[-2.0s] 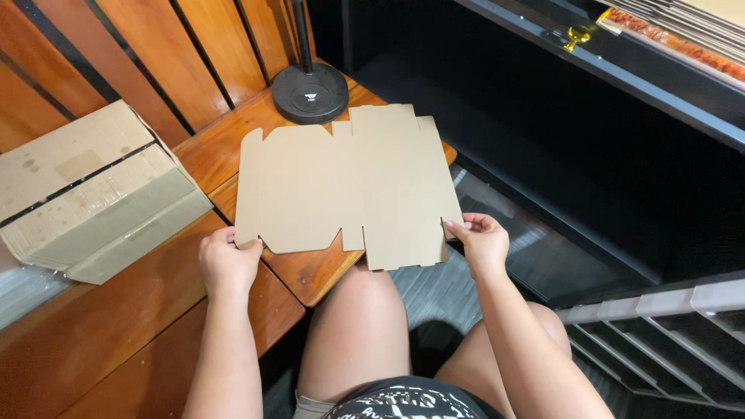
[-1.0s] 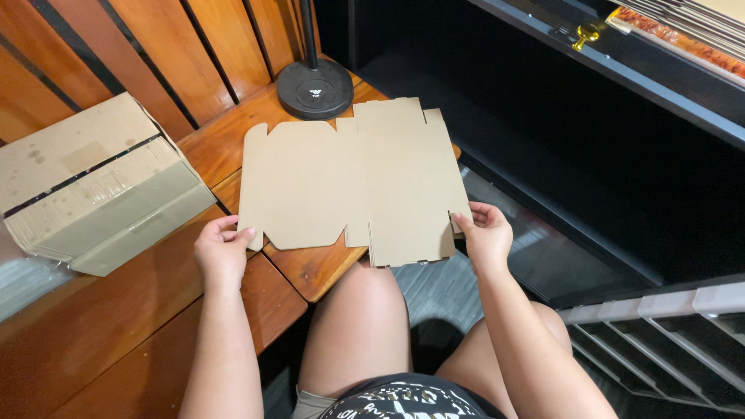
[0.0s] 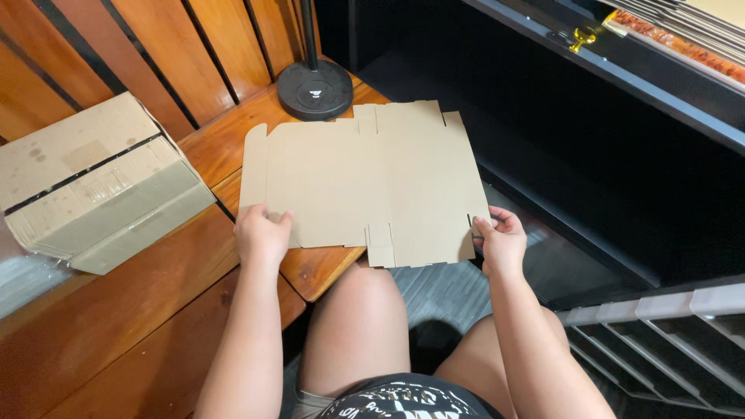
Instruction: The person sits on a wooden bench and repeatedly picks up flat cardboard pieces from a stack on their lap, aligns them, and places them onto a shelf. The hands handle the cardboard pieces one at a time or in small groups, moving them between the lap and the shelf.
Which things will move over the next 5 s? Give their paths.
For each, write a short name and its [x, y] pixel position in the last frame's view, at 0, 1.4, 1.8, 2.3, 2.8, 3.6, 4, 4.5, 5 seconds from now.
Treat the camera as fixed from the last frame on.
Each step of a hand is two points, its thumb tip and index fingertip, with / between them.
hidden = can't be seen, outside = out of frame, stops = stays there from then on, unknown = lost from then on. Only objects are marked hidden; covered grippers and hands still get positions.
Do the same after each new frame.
flat die-cut cardboard box blank: [375, 186] [383, 181] [358, 181] [361, 189] [377, 188] [412, 135] [388, 129] [387, 148] [437, 157]
left hand: [287, 212]/[264, 210] [300, 218]/[294, 195] [297, 218]/[294, 198] [299, 218]/[298, 198] [314, 202]/[311, 185] [363, 151]/[345, 145] [362, 156]/[345, 159] [311, 157]/[282, 149] [324, 208]/[320, 170]
right hand: [478, 217]/[490, 209] [468, 183]/[444, 176] [402, 209]/[405, 195] [407, 213]/[408, 199] [426, 221]/[426, 203] [493, 216]/[486, 203] [457, 196]/[481, 177] [440, 209]/[468, 173] [525, 233]/[547, 178]

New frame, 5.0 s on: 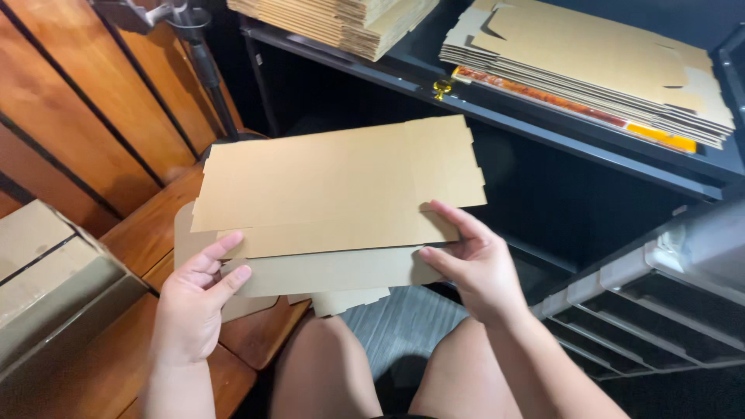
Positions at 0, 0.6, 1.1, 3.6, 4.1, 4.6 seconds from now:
flat die-cut cardboard box blank: [338, 204] [531, 83] [617, 9] [577, 55] stops
left hand: [247, 270]/[239, 235] [426, 127]/[412, 80] [507, 27]/outside [369, 258]/[364, 242] [242, 277]/[228, 264] [206, 320]/[177, 310]
right hand: [423, 253]/[432, 203] [657, 157]/[684, 107] [699, 78]/[736, 43] unknown

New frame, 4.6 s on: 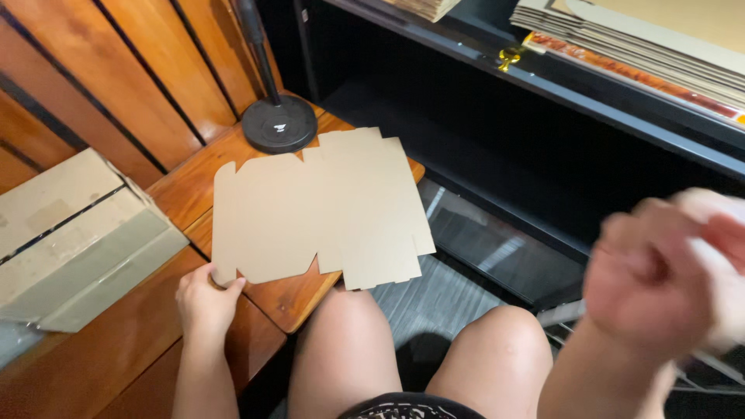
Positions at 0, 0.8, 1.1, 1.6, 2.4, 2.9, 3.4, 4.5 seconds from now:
flat die-cut cardboard box blank: [322, 213] [323, 209] [325, 209] [323, 210] [323, 209] [324, 209] [327, 209] [380, 190]
left hand: [240, 280]/[213, 267] [243, 282]/[215, 270] [239, 281]/[214, 271] [236, 282]/[216, 273] [230, 282]/[213, 271] [216, 261]/[209, 262] [216, 258]/[210, 260] [358, 225]/[358, 218]
right hand: [689, 242]/[670, 258] [426, 234]/[435, 229] [419, 236]/[431, 232] [421, 236]/[434, 231] [422, 240]/[436, 230] [423, 233]/[437, 222] [442, 227]/[442, 218] [414, 247]/[418, 231]

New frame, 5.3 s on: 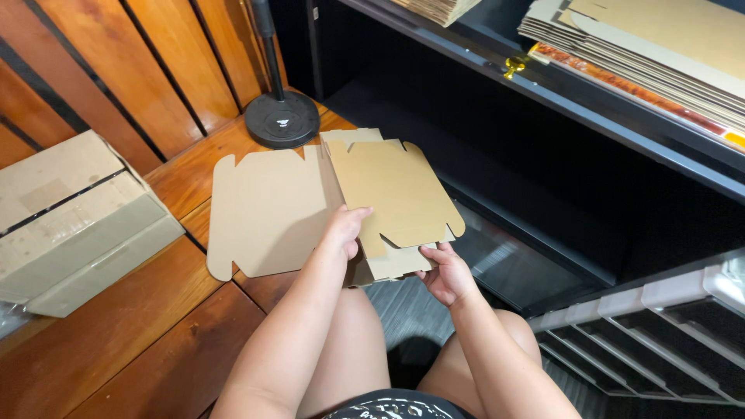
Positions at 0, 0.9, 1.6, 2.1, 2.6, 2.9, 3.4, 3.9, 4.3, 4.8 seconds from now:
flat die-cut cardboard box blank: [392, 200] [360, 168] [412, 190] [480, 163] [690, 27] [710, 6] [687, 24] [681, 35] [670, 35] [670, 60]
left hand: [374, 207]/[363, 203] [365, 191]/[343, 182] [323, 218]/[309, 202] [325, 191]/[334, 174] [524, 18]/[524, 21] outside outside/[554, 5] [561, 9]/[541, 9] [553, 4]/outside [440, 118]/[434, 98]
right hand: [421, 248]/[426, 231] [419, 232]/[430, 227] [499, 251]/[523, 227] [639, 268]/[656, 229] outside outside outside outside outside [678, 122]/[686, 118]

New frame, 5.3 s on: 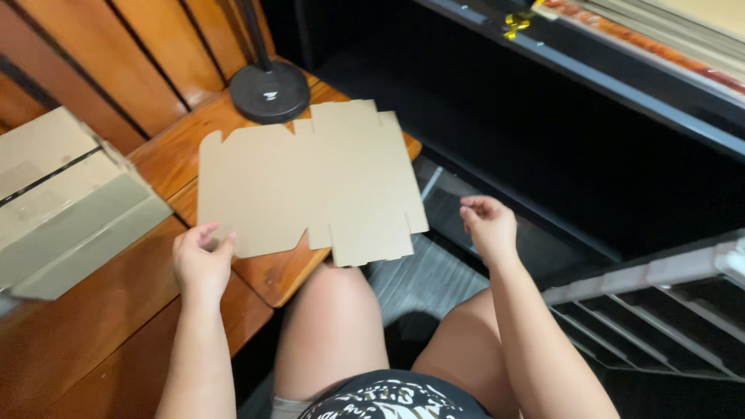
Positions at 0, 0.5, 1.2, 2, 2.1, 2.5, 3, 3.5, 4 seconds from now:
flat die-cut cardboard box blank: [312, 186] [287, 184] [285, 185] [281, 187] [282, 187] [285, 188] [283, 186] [286, 188] [310, 172]
left hand: [235, 238]/[216, 227] [230, 256]/[197, 240] [223, 252]/[199, 244] [202, 240]/[191, 239] [202, 239]/[189, 238] [207, 240]/[192, 239] [201, 233]/[193, 226] [218, 221]/[207, 204] [236, 209]/[225, 184]
right hand: [464, 211]/[464, 201] [419, 222]/[427, 215] [414, 224]/[430, 214] [416, 216]/[431, 211] [417, 218]/[431, 210] [419, 219]/[428, 210] [428, 208]/[431, 209] [419, 205]/[427, 193] [442, 205]/[455, 187]

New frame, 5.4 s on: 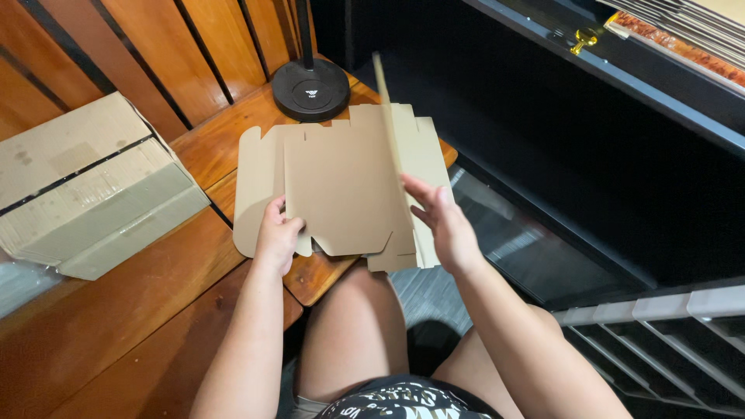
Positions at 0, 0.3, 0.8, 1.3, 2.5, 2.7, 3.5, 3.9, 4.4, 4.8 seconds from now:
flat die-cut cardboard box blank: [372, 189] [357, 186] [359, 196] [383, 206] [380, 140] [387, 153] [468, 128] outside outside outside
left hand: [301, 221]/[288, 197] [301, 212]/[287, 198] [303, 217]/[291, 200] [326, 191]/[321, 183] [355, 162]/[335, 166] [322, 164]/[294, 155] [330, 195]/[313, 143] [555, 64]/outside outside outside
right hand: [445, 185]/[408, 175] [397, 203]/[406, 188] [404, 215]/[402, 205] [439, 222]/[434, 212] [428, 208]/[454, 177] [433, 212]/[460, 178] [569, 232]/[616, 161] outside outside outside

